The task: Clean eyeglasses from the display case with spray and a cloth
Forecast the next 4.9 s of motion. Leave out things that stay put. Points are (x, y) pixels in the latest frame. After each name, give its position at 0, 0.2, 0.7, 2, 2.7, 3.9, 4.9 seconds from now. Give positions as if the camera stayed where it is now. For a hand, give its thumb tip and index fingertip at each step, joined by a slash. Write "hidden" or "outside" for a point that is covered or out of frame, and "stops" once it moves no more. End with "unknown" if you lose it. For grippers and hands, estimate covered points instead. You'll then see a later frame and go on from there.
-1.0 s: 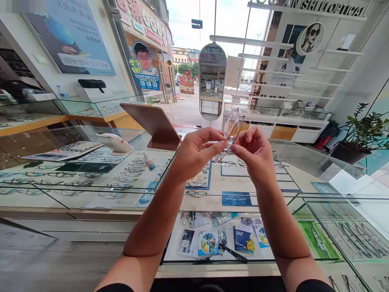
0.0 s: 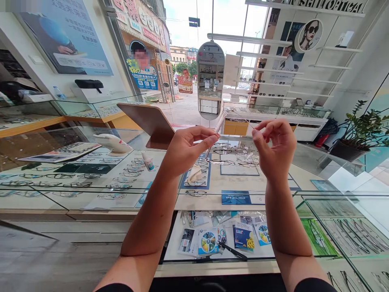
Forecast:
clear-framed eyeglasses: (219, 132) (219, 132) (216, 133) (222, 130) (236, 132) (250, 132) (231, 137)
small white spray bottle: (148, 161) (148, 161) (148, 161) (148, 161) hidden (174, 135) (201, 131)
left hand: (222, 137)/(218, 138) (222, 138)/(218, 138) (221, 136)/(217, 137) (228, 139)/(222, 140) (166, 134)/(156, 136) (185, 137)/(179, 135) (212, 144)/(207, 136)
right hand: (254, 131)/(265, 137) (258, 129)/(264, 138) (243, 140)/(246, 142) (217, 155)/(214, 136) (229, 141)/(226, 138) (243, 139)/(238, 135) (225, 147)/(222, 145)

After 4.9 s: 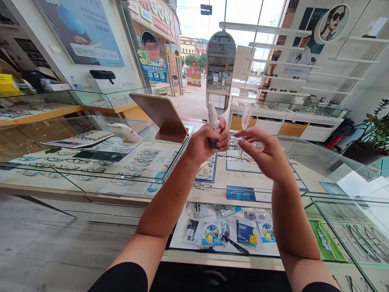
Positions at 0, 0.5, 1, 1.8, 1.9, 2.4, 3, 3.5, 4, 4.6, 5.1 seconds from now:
clear-framed eyeglasses: (244, 131) (245, 132) (246, 132) (246, 133) (246, 132) (245, 132) (244, 131) (241, 133) (236, 136) (240, 131) (244, 130)
small white spray bottle: (214, 123) (216, 128) (218, 131) (220, 132) (220, 132) (220, 130) (218, 129) (209, 131) (217, 136) (223, 142) (213, 132)
left hand: (224, 137)/(218, 129) (223, 147)/(220, 135) (227, 151)/(220, 139) (229, 146)/(222, 139) (229, 145)/(222, 139) (231, 142)/(223, 137) (237, 138)/(221, 135) (199, 104)/(209, 136) (220, 114)/(214, 143) (229, 121)/(219, 150) (212, 113)/(214, 136)
right hand: (237, 141)/(233, 139) (238, 142)/(234, 140) (240, 142)/(236, 140) (239, 143)/(235, 142) (239, 143)/(235, 142) (238, 144)/(234, 142) (239, 141)/(235, 141) (236, 142)/(232, 143) (236, 140)/(230, 146) (242, 132)/(234, 136) (247, 127)/(238, 131)

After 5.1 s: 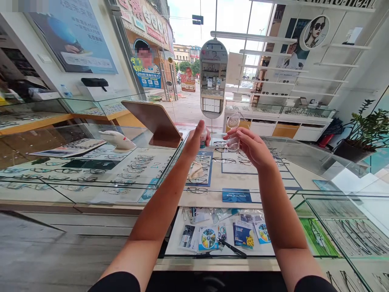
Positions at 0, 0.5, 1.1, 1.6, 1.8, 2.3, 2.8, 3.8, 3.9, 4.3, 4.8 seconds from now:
small white spray bottle: (204, 136) (176, 141) (166, 146) stops
beige cleaning cloth: (196, 170) (196, 170) (196, 170) (196, 170) (196, 170) (196, 170) (196, 172) (211, 133) (215, 138) (222, 142) (225, 140)
left hand: (203, 118)/(207, 139) (180, 144)/(177, 141) (170, 150)/(163, 143) (173, 145)/(160, 141) (172, 138)/(163, 129) (199, 138)/(201, 138) (196, 170)/(193, 165) (207, 128)/(206, 126) (213, 129)/(211, 130) (224, 136)/(220, 137) (225, 143)/(224, 135)

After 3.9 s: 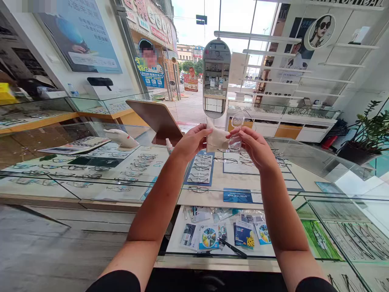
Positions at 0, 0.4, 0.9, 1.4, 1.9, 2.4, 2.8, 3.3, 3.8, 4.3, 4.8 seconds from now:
clear-framed eyeglasses: (236, 132) (237, 129) (238, 127) (239, 125) (240, 124) (238, 124) (238, 125) (236, 126) stops
beige cleaning cloth: (217, 138) (225, 141) (227, 140) (230, 138) (232, 135) (230, 143) (232, 142) (230, 144) (233, 143) (231, 145) (230, 142)
left hand: (215, 129)/(213, 129) (226, 136)/(222, 137) (227, 143)/(226, 134) (229, 131)/(223, 126) (237, 134)/(234, 128) (236, 140)/(237, 137) (237, 149)/(226, 146) (236, 149)/(235, 145) (228, 143)/(230, 142) (237, 137)/(239, 140) (244, 144)/(238, 140)
right hand: (237, 131)/(231, 136) (236, 131)/(230, 136) (237, 129)/(232, 133) (239, 128)/(232, 131) (238, 127)/(229, 129) (237, 128)/(227, 129) (238, 129)/(230, 131) (236, 129)/(228, 133) (238, 128)/(230, 130) (235, 128)/(226, 128) (236, 127)/(227, 126)

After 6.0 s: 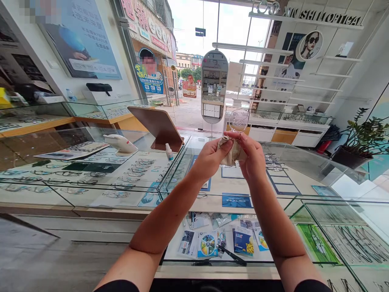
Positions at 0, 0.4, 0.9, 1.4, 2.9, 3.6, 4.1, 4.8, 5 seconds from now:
clear-framed eyeglasses: (236, 131) (236, 130) (239, 129) (238, 130) (236, 129) (233, 130) (228, 127) (234, 131) (235, 131)
beige cleaning cloth: (231, 150) (230, 153) (231, 151) (232, 150) (230, 149) (225, 147) (225, 144) (228, 148) (231, 149)
left hand: (237, 140)/(236, 150) (244, 151)/(239, 149) (245, 151)/(236, 151) (240, 151)/(238, 149) (243, 153)/(237, 148) (231, 135)/(229, 143) (232, 136)/(231, 139) (234, 135)/(235, 142) (240, 144)/(237, 149)
right hand: (241, 134)/(228, 135) (240, 134)/(229, 135) (241, 134)/(232, 133) (239, 134)/(229, 132) (236, 136)/(227, 134) (231, 137)/(218, 134) (235, 137)/(225, 127) (236, 135)/(225, 135) (239, 133)/(230, 136)

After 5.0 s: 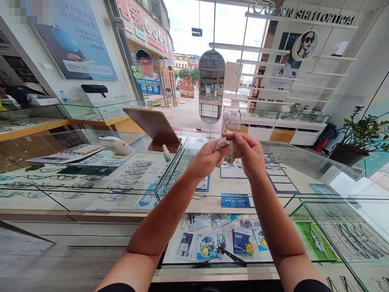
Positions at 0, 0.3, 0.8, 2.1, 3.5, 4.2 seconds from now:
clear-framed eyeglasses: (231, 131) (230, 132) (232, 132) (245, 133) (222, 145) (223, 150)
beige cleaning cloth: (227, 150) (225, 150) (228, 151) (202, 136) (216, 133) (216, 138)
left hand: (236, 144)/(234, 150) (243, 155)/(234, 149) (234, 143)/(232, 151) (197, 120)/(205, 129) (220, 135)/(221, 138) (225, 144)/(223, 139)
right hand: (235, 134)/(226, 137) (232, 135)/(223, 137) (234, 136)/(226, 138) (244, 132)/(234, 134) (222, 143)/(220, 155) (223, 146)/(221, 158)

